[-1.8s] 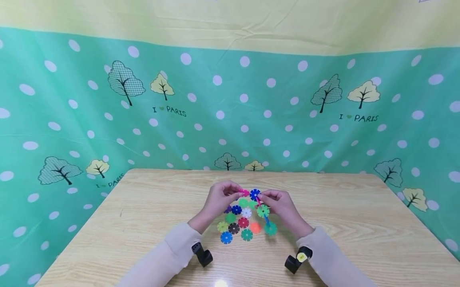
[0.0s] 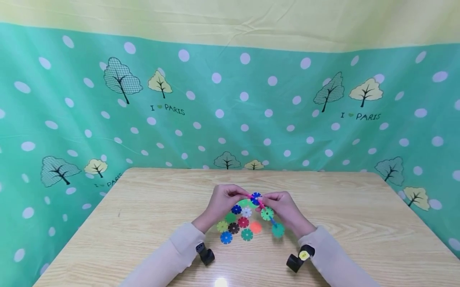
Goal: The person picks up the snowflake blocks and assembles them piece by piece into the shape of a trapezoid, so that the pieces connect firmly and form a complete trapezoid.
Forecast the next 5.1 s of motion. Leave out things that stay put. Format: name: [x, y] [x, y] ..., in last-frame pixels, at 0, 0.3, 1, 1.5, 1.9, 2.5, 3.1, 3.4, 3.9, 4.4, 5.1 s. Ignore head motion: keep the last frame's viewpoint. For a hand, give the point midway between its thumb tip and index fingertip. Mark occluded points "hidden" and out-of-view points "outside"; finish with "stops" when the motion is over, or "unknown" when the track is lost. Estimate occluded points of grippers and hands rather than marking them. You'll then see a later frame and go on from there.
light blue snowflake block: [224, 198] [224, 198] [224, 198] [224, 198] [220, 198] [214, 195] [231, 192] [235, 190] [239, 191] stops
left hand: [246, 197] [241, 195] [222, 197] [221, 199] [219, 201] [215, 196] [228, 190] [232, 189] [236, 190] stops

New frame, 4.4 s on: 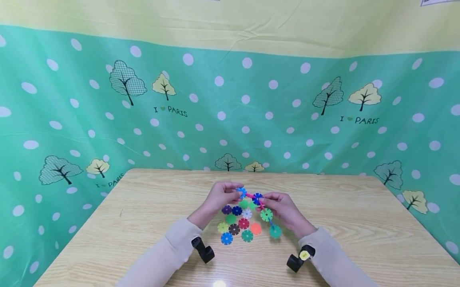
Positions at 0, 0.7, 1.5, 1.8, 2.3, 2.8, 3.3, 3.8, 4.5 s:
pink snowflake block: [249, 195] [250, 195] [250, 197] [251, 198] [252, 197] [251, 195] [261, 201] stops
light blue snowflake block: [242, 193] [242, 193] [243, 194] [244, 194] [245, 195] [245, 191] [254, 195] [258, 197] [258, 196]
left hand: [240, 191] [240, 189] [240, 191] [241, 192] [242, 192] [241, 190] [252, 192] [238, 194] [223, 207]

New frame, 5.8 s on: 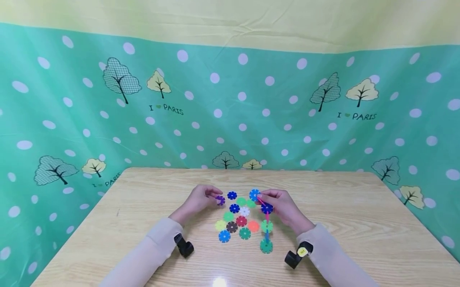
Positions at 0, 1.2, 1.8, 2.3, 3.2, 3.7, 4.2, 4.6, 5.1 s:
light blue snowflake block: [254, 195] [254, 197] [252, 199] [255, 198] [256, 203] stops
purple snowflake block: [220, 200] [246, 190] [246, 192] [248, 192] [250, 195] stops
left hand: [216, 200] [244, 190] [243, 192] [247, 192] [243, 193] [222, 214] [217, 224] [217, 227] [215, 224]

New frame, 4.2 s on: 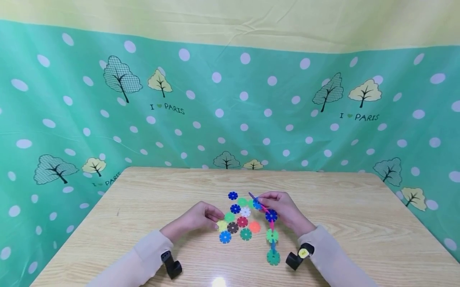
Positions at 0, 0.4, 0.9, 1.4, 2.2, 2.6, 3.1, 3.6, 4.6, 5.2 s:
chain of linked snowflake blocks: [272, 226] [272, 226] [272, 226] [272, 227] [270, 226] [270, 227] [269, 227] [269, 227] [270, 236] [273, 241]
pink snowflake block: [264, 210] [264, 209] [264, 209] [264, 210] [262, 210] [262, 210] [262, 210] [262, 210] [266, 223] [271, 228]
light blue snowflake block: [257, 204] [257, 205] [256, 204] [256, 205] [254, 205] [255, 205] [254, 205] [255, 205] [262, 214] [268, 218]
purple snowflake block: [252, 196] [251, 196] [251, 196] [251, 197] [249, 197] [249, 198] [249, 197] [251, 197] [258, 206] [266, 209]
yellow snowflake block: [221, 226] [221, 226] [219, 222] [229, 202] [241, 191] [242, 190] [243, 190] [245, 191] [255, 199] [263, 201]
left hand: [218, 225] [218, 228] [216, 224] [225, 202] [237, 190] [238, 189] [239, 189] [242, 190] [240, 200] [222, 232]

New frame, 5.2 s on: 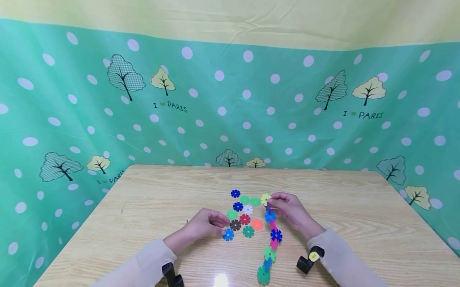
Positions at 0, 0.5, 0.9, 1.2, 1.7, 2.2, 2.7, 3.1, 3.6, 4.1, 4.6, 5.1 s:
chain of linked snowflake blocks: [275, 238] [275, 239] [273, 240] [273, 240] [268, 241] [256, 240] [241, 239] [238, 241] stops
pink snowflake block: [273, 226] [273, 226] [273, 228] [272, 230] [269, 229] [260, 231] [247, 233] [244, 235] [244, 237] stops
light blue snowflake block: [270, 216] [270, 216] [270, 219] [269, 220] [268, 220] [262, 221] [252, 225] hidden hidden hidden hidden hidden
purple snowflake block: [268, 207] [268, 208] [268, 210] [268, 211] [268, 211] [265, 213] [257, 219] hidden hidden hidden hidden hidden
yellow snowflake block: [266, 199] [266, 199] [266, 201] [266, 202] [268, 202] [268, 205] [262, 213] [260, 215] stops
light blue snowflake block: [228, 234] [228, 234] [227, 235] [228, 235] [225, 231] [224, 218] [235, 216] [245, 219] [249, 220] stops
left hand: [224, 230] [224, 234] [224, 237] [224, 237] [223, 233] [223, 221] [233, 217] [244, 219] [247, 220] stops
right hand: [268, 202] [267, 202] [267, 203] [267, 204] [267, 203] [268, 208] [263, 215] [261, 218] [262, 219] stops

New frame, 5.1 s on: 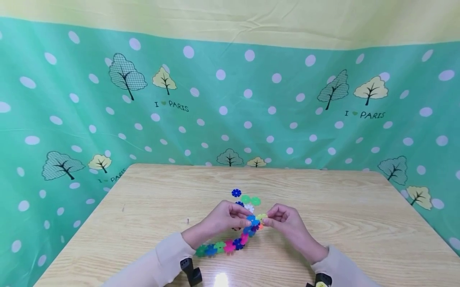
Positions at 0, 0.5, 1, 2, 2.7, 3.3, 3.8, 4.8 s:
chain of linked snowflake blocks: [238, 243] [238, 242] [237, 244] [250, 244] stops
pink snowflake block: [244, 238] [245, 237] [244, 239] [255, 238] stops
yellow snowflake block: [262, 218] [263, 217] [262, 218] [273, 215] stops
light blue snowflake block: [253, 221] [253, 220] [254, 220] [263, 217] stops
light green snowflake block: [233, 214] [233, 214] [233, 214] [233, 214] [233, 214] [231, 219] [229, 221] [242, 217]
left hand: [250, 222] [249, 222] [249, 221] [227, 215] [229, 216] [229, 221] [227, 224] [239, 219]
right hand: [262, 221] [255, 221] [251, 222] [261, 220] stops

